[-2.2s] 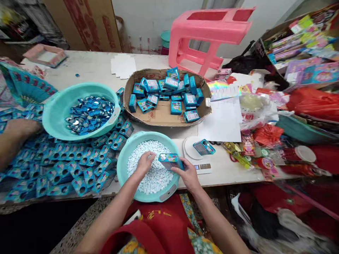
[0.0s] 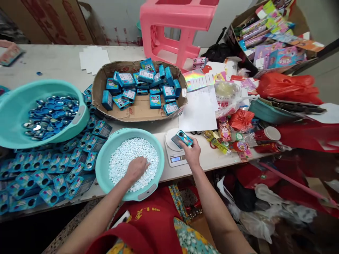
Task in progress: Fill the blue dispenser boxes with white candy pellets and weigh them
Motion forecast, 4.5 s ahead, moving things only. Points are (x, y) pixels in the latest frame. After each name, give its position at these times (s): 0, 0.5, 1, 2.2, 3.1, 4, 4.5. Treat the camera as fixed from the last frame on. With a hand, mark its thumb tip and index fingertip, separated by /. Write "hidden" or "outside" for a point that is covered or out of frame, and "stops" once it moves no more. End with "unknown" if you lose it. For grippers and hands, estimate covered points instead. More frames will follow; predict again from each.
blue dispenser box: (182, 139) (145, 161) (143, 161) (182, 137) stops
blue dispenser box: hidden hidden hidden (138, 94) (159, 161) (140, 162) (141, 161)
left hand: (150, 162)/(147, 164) (120, 141)/(123, 153) (133, 147)/(131, 151) (136, 100)/(136, 94) (144, 154)/(142, 156) (122, 142)/(123, 149) (124, 142)/(126, 147)
right hand: (180, 142)/(186, 137) (142, 165)/(145, 156) (140, 165)/(142, 157) (186, 139)/(195, 128) (159, 163)/(162, 157) (136, 168)/(138, 159) (136, 165)/(139, 156)

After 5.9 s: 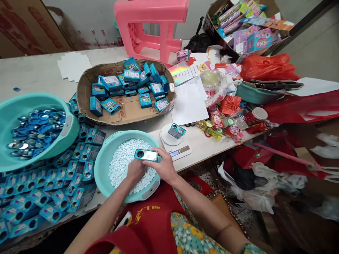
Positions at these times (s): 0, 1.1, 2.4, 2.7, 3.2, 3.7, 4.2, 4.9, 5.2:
blue dispenser box: (147, 156) (134, 165) (156, 163) (151, 162) (142, 162) (140, 165) (175, 180) (195, 165) (196, 166)
left hand: (147, 162)/(146, 161) (116, 149)/(118, 153) (136, 166)/(136, 167) (129, 158)/(130, 162) (133, 162)/(138, 162) (124, 155)/(126, 154) (141, 151)/(141, 153) (172, 128)/(172, 128) (158, 140)/(156, 141)
right hand: (144, 162)/(148, 151) (130, 170)/(132, 160) (153, 171)/(157, 159) (149, 169)/(153, 157) (136, 170)/(139, 159) (136, 174)/(141, 161) (173, 187)/(176, 176) (193, 170)/(195, 163) (195, 169)/(197, 163)

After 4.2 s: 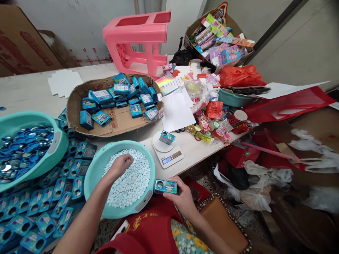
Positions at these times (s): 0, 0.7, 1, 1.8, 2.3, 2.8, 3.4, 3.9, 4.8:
blue dispenser box: (166, 187) (183, 173) (185, 173) (182, 173) (165, 186) (153, 179) (165, 178) (182, 167) (193, 153)
left hand: (133, 161)/(133, 163) (162, 136)/(162, 136) (149, 148)/(147, 149) (142, 169)/(141, 171) (133, 175)/(133, 176) (140, 185)/(145, 185) (134, 178)/(135, 178) (145, 151)/(145, 153) (168, 138)/(173, 131)
right hand: (164, 195)/(167, 183) (184, 175)/(186, 168) (186, 174)/(188, 168) (183, 175)/(184, 168) (163, 196)/(165, 184) (146, 191)/(148, 178) (165, 183)/(166, 171) (182, 169)/(183, 161) (195, 152)/(196, 147)

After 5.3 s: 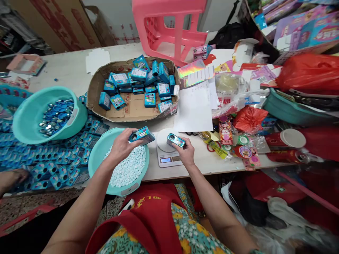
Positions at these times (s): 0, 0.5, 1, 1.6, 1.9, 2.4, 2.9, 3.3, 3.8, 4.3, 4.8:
blue dispenser box: (142, 136) (135, 160) (129, 158) (69, 184) (70, 178) (65, 180) (65, 180) (65, 180) (65, 180) (65, 180) hidden
blue dispenser box: (176, 141) (170, 141) (170, 141) (170, 141) (170, 141) (154, 143) (131, 158) (123, 163) (125, 161) (130, 154) (167, 139)
left hand: (143, 140)/(140, 132) (114, 153)/(126, 147) (102, 153)/(111, 148) (72, 183)/(65, 182) (88, 174)/(82, 170) (109, 156)/(113, 153) (111, 157)/(114, 162) (89, 153)/(95, 159) (89, 151)/(97, 155) (106, 155)/(112, 151) (115, 145)/(113, 138)
right hand: (175, 144)/(179, 138) (136, 169)/(139, 160) (126, 165)/(132, 156) (159, 149)/(173, 139) (165, 147)/(179, 137) (152, 149)/(157, 141) (128, 164)/(131, 156) (119, 169)/(121, 161) (123, 167)/(126, 156) (129, 161)/(134, 150) (167, 147)/(174, 137)

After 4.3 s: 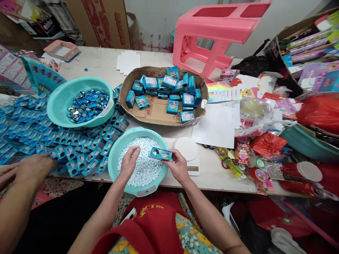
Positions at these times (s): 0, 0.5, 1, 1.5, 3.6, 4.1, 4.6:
blue dispenser box: (160, 155) (191, 147) (196, 149) stops
blue dispenser box: (130, 99) (130, 99) (130, 99) (130, 99) (149, 106) (138, 150) (173, 160)
left hand: (138, 151)/(140, 148) (145, 143)/(142, 136) (180, 134)/(181, 141) (191, 141)/(187, 140) (149, 108)/(147, 100) (135, 152)/(134, 143) unknown
right hand: (163, 162)/(167, 152) (193, 155)/(199, 147) (210, 161)/(203, 161) (222, 168)/(214, 165) unknown

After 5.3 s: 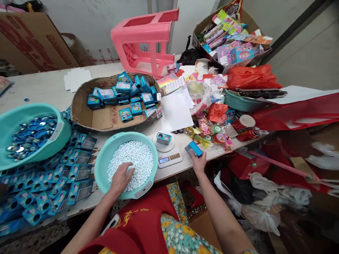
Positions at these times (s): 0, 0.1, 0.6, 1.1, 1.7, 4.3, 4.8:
blue dispenser box: (126, 114) (126, 114) (126, 114) (126, 114) (126, 114) (141, 155) hidden
left hand: (133, 169)/(133, 166) (132, 170)/(132, 167) (109, 175)/(100, 168) (98, 170)/(94, 163) (123, 156)/(125, 154) (124, 149)/(126, 144) (137, 174)/(126, 166)
right hand: (191, 152)/(199, 151) (190, 152)/(200, 150) (161, 158)/(164, 154) (159, 165)/(158, 162) (159, 141)/(163, 137) (137, 157)/(141, 148) unknown

